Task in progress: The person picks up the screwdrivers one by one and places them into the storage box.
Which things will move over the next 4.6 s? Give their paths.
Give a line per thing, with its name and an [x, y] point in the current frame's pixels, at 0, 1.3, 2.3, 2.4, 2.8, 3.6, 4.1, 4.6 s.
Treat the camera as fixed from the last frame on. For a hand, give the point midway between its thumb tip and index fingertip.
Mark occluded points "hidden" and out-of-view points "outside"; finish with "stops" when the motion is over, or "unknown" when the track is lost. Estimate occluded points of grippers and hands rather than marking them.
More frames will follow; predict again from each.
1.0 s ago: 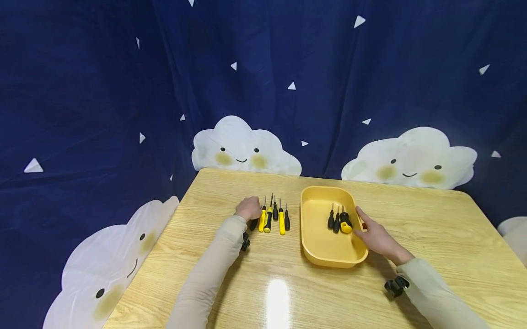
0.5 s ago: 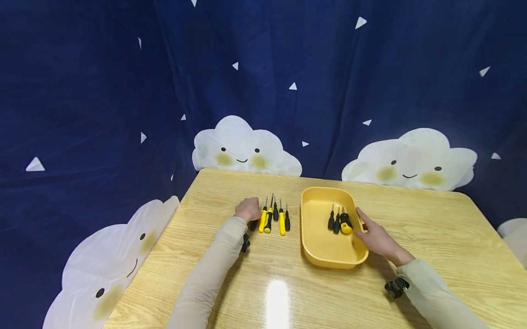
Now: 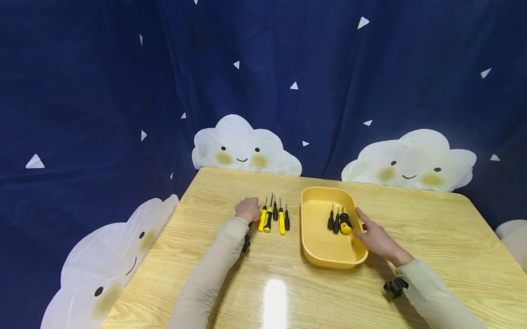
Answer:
small black screwdriver: hidden hidden [278, 196] [279, 196] [288, 195] [306, 196] [314, 199] [319, 203]
left hand: [261, 207] [266, 200] [286, 190] [287, 190] [296, 189] [314, 189] [322, 192] [327, 196]

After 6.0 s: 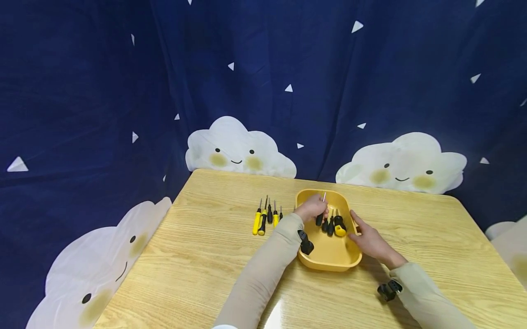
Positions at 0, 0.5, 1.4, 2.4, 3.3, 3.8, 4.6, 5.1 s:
left hand: [330, 205] [325, 213] [324, 212] [322, 200] [288, 193] [272, 201] [262, 213] [259, 210]

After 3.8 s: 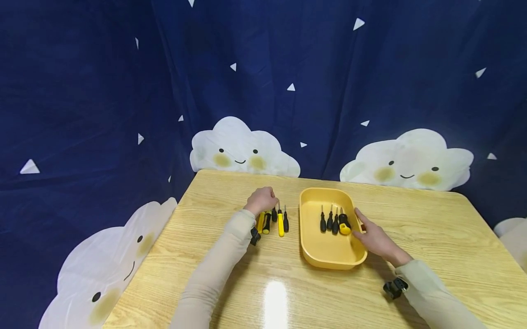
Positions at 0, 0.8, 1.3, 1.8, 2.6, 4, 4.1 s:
yellow-handled screwdriver: [261, 221] [261, 220] [262, 211] [261, 210] [267, 208] [307, 203] [310, 205]
left hand: [276, 200] [267, 212] [263, 210] [262, 212] [274, 203] [312, 197] [314, 197]

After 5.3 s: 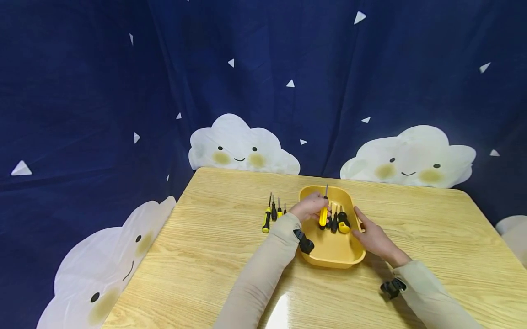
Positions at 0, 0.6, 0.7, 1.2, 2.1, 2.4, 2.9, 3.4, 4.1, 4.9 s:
yellow-handled screwdriver: [324, 209] [327, 211] [327, 212] [328, 216] [326, 218] [335, 220] stops
left hand: [330, 203] [332, 205] [332, 206] [332, 210] [332, 210] [332, 210] [334, 201] [330, 196] [307, 190] [276, 200]

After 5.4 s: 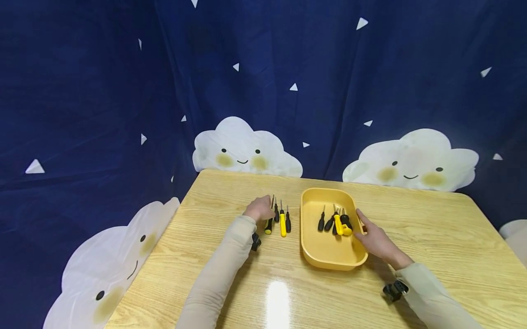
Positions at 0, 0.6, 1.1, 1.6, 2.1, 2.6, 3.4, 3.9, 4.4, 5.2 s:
long black and yellow screwdriver: [270, 220] [269, 220] [269, 218] [266, 216] [264, 210] [267, 203] [280, 203] [284, 203] [291, 202] [314, 203]
left hand: [274, 210] [275, 208] [273, 208] [272, 210] [270, 206] [271, 197] [285, 200] [290, 199] [296, 197] [318, 199]

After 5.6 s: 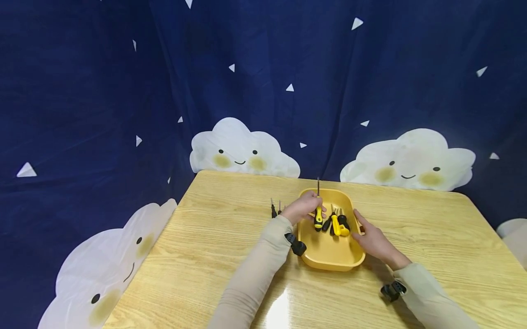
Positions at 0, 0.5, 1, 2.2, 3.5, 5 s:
long black and yellow screwdriver: [318, 210] [324, 213] [328, 213] [327, 222] [324, 230] [324, 230]
left hand: [322, 203] [328, 207] [334, 207] [334, 215] [333, 208] [292, 194]

